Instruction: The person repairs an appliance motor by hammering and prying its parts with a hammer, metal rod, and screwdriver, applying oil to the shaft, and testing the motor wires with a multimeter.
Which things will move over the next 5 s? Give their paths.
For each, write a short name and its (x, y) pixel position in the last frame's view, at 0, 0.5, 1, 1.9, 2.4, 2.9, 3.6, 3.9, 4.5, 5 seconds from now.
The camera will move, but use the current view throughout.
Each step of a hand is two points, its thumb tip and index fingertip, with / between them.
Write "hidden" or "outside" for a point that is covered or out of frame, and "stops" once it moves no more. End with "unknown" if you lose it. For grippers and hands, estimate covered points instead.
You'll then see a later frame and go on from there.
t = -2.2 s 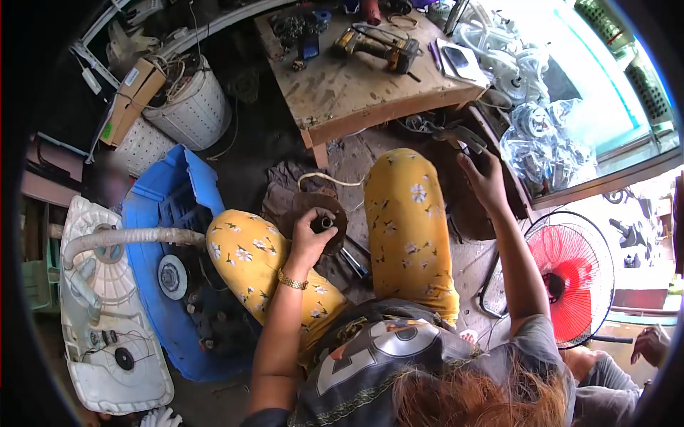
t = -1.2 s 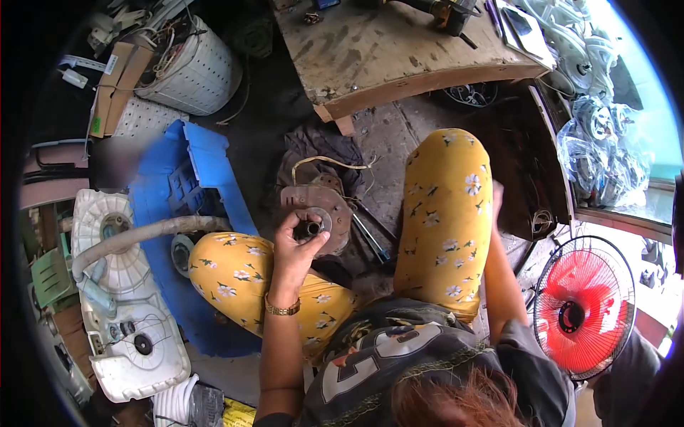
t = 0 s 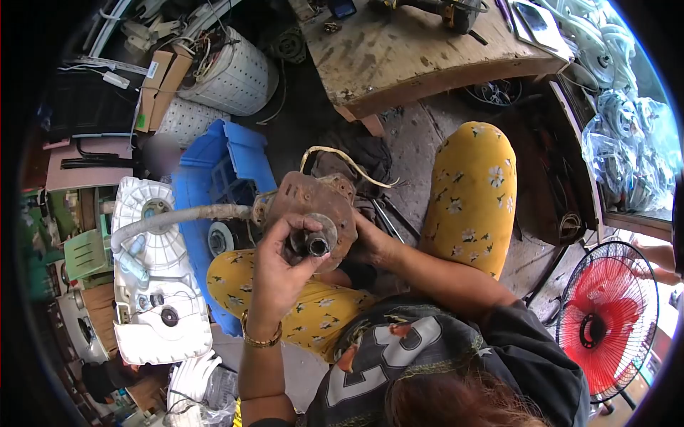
rusty electric motor with wires: (311, 216) (301, 242) (300, 251) (334, 226) (312, 214) (304, 200) (307, 193) (311, 195) (308, 203) (307, 204)
round metal shaft coupling: (314, 239) (308, 267) (309, 280) (317, 230) (310, 227) (303, 211) (311, 201) (315, 204) (318, 211) (317, 213)
dark blue oil bottle: (342, 7) (342, 7) (342, 7) (342, 7) (342, 7) (337, 2) (290, 116) (289, 129) (293, 146) (300, 153)
left hand: (328, 252)/(316, 229) (324, 282)/(309, 257) (325, 292)/(307, 267) (336, 230)/(327, 219) (327, 226)/(317, 220) (321, 209)/(309, 200) (328, 202)/(315, 198) (332, 204)/(318, 199) (336, 214)/(321, 208) (335, 214)/(320, 209)
right hand: (341, 206)/(314, 212) (331, 229)/(304, 235) (328, 237)/(299, 243) (361, 204)/(370, 183) (336, 1)/outside (339, 3)/outside (313, 134)/(280, 134) (312, 155)/(286, 157) (310, 178)/(295, 180) (317, 179)/(292, 192)

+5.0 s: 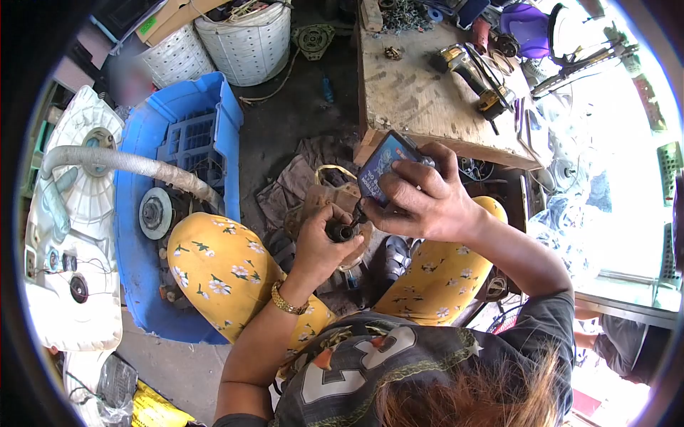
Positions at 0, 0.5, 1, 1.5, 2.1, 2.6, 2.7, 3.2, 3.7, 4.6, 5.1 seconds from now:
rusty electric motor with wires: (331, 217) (334, 219) (330, 215) (332, 210) (330, 223) (299, 221) (299, 221) (294, 218) (317, 228) (330, 240) (337, 257)
round metal shaft coupling: (340, 230) (339, 231) (328, 229) (327, 220) (318, 216) (287, 210) (287, 210) (278, 207) (306, 218) (322, 221) (331, 235)
dark blue oil bottle: (387, 171) (385, 183) (425, 56) stops
T-shaped metal rod wrench: hidden hidden hidden hidden hidden (352, 245) (354, 246) (360, 253) (461, 193) (408, 232) (357, 188)
left hand: (358, 237)/(347, 227) (358, 240)/(346, 226) (346, 235)/(336, 225) (341, 227)/(333, 212) (307, 201)/(315, 200) (269, 200)/(282, 197) (269, 200)/(282, 197) (262, 198)/(273, 193) (300, 214)/(306, 204) (329, 231)/(336, 214) (349, 237)/(344, 230)
right hand: (394, 204)/(374, 208) (397, 207)/(380, 193) (420, 60)/(438, 54) (447, 73)/(462, 70) (367, 200)/(365, 200) (352, 283)/(355, 275) (352, 285)/(355, 277) (358, 293)/(359, 287) (499, 223)/(497, 208) (449, 303)/(455, 272) (389, 256)/(402, 198)

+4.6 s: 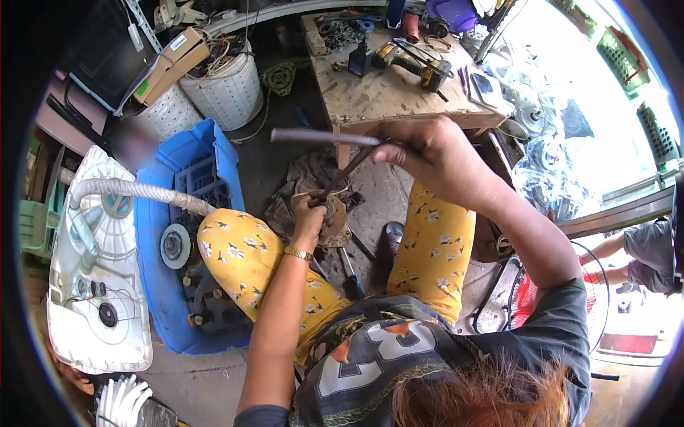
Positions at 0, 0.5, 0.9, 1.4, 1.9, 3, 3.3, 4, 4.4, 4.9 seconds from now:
rusty electric motor with wires: (326, 219) (328, 224) (297, 204) (310, 204) (316, 203) (311, 201) (316, 204) (314, 203) (313, 210) (273, 194)
T-shaped metal rod wrench: (358, 155) (319, 142) (327, 163) (342, 175) (357, 166) (358, 166) (363, 169) (360, 169) (334, 193) (319, 177)
claw hammer: (429, 230) (429, 230) (429, 230) (442, 196) (432, 131) (523, 32) (461, 156) (632, 108) (514, 122) (462, 200)
left hand: (323, 210)/(326, 196) (337, 203)/(332, 201) (336, 213)/(335, 201) (335, 215)/(336, 203) (335, 217)/(337, 206) (337, 215)/(340, 206) (337, 218)/(340, 208) (338, 217)/(341, 205) (343, 211)/(344, 206) (334, 197)/(332, 192)
right hand: (376, 157)/(381, 147) (324, 137)/(335, 121) (455, 134)/(451, 130) (448, 205)/(451, 202) (473, 178)/(479, 172) (588, 147)/(573, 140) (505, 190)/(503, 179) (635, 126)/(619, 117) (537, 170)/(529, 166) (466, 224)/(472, 216)

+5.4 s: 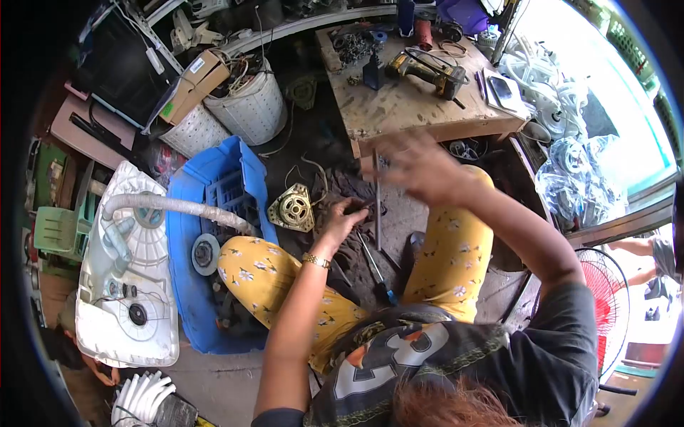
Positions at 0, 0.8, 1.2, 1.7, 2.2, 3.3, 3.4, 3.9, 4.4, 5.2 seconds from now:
rusty electric motor with wires: (292, 208) (292, 208) (292, 208) (295, 203) (318, 200) (347, 215) (347, 217) (346, 221) (323, 209) (325, 213)
round metal shaft coupling: (351, 208) (322, 88) hidden hidden hidden hidden hidden hidden hidden (371, 51)
T-shaped metal rod wrench: (377, 200) (426, 201) (423, 210) (422, 204) stops
claw hammer: (469, 218) (452, 238) (452, 238) (452, 238) (452, 238) (452, 238) (452, 238) (452, 238) (452, 238) hidden
left hand: (366, 212)/(366, 206) (322, 75)/(311, 77) (347, 46)/(335, 48) (289, 184)/(275, 183) (329, 211)/(319, 197) (347, 219)/(335, 211) (350, 218)/(340, 212) (343, 219)/(342, 218) (318, 218)/(320, 214) (361, 219)/(361, 212)
right hand: (408, 180)/(384, 168) (456, 188)/(455, 196) (454, 201)/(468, 203) (385, 226)/(382, 223) (387, 255)/(388, 252) (386, 233)/(392, 230) (380, 234)/(386, 230) (370, 240)/(374, 234) (385, 203)/(390, 187) (382, 206)/(378, 202)

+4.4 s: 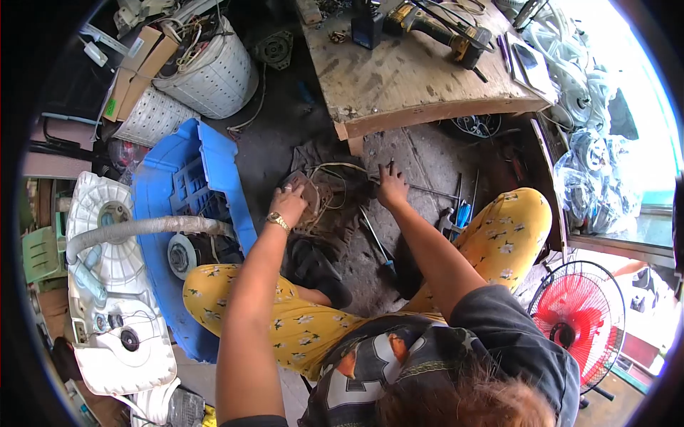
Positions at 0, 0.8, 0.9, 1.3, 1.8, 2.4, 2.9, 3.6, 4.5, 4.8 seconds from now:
left hand: (298, 212)/(299, 206) (349, 207)/(349, 199) (350, 212)/(350, 195) (334, 181)/(327, 165) (343, 173)/(339, 167) (340, 169)/(336, 168) (338, 164)/(339, 162) (325, 169)/(324, 169) (336, 192)/(331, 188) (333, 192)/(333, 190)
right hand: (378, 186)/(383, 167) (375, 192)/(369, 187) (374, 188)/(367, 180) (354, 165)/(344, 153) (335, 170)/(337, 153) (341, 158)/(343, 157) (358, 135)/(356, 135) (568, 8)/outside unknown

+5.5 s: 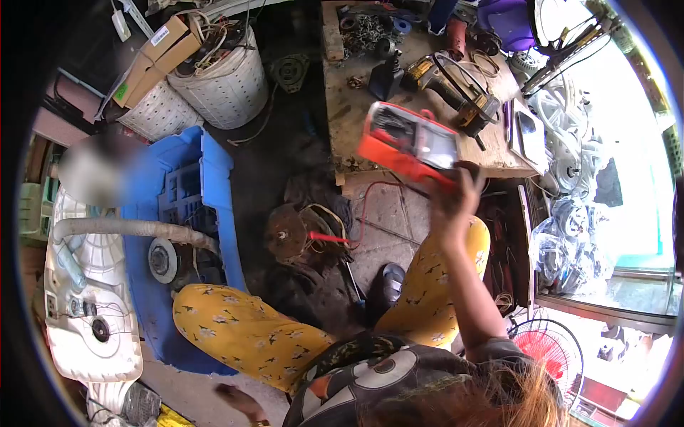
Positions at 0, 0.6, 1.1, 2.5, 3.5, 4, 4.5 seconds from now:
orange analog multimeter: (411, 146) (356, 138) (356, 138) (356, 138) (288, 123) (306, 187) (334, 137)
red and black test leads: (358, 219) (346, 177) (346, 177) (346, 177) (346, 178) (398, 224) (413, 266)
left hand: (228, 385)/(222, 381) (285, 385)/(286, 385) (281, 391)/(284, 393) (340, 181)/(327, 166) (239, 155)/(242, 136) (250, 177)/(262, 126) (318, 158)/(326, 154)
right hand: (430, 180)/(447, 174) (316, 249)/(309, 253) (340, 219)/(336, 214) (368, 220)/(373, 213) (422, 239)/(415, 229) (437, 194)/(427, 191) (429, 260)/(421, 266)

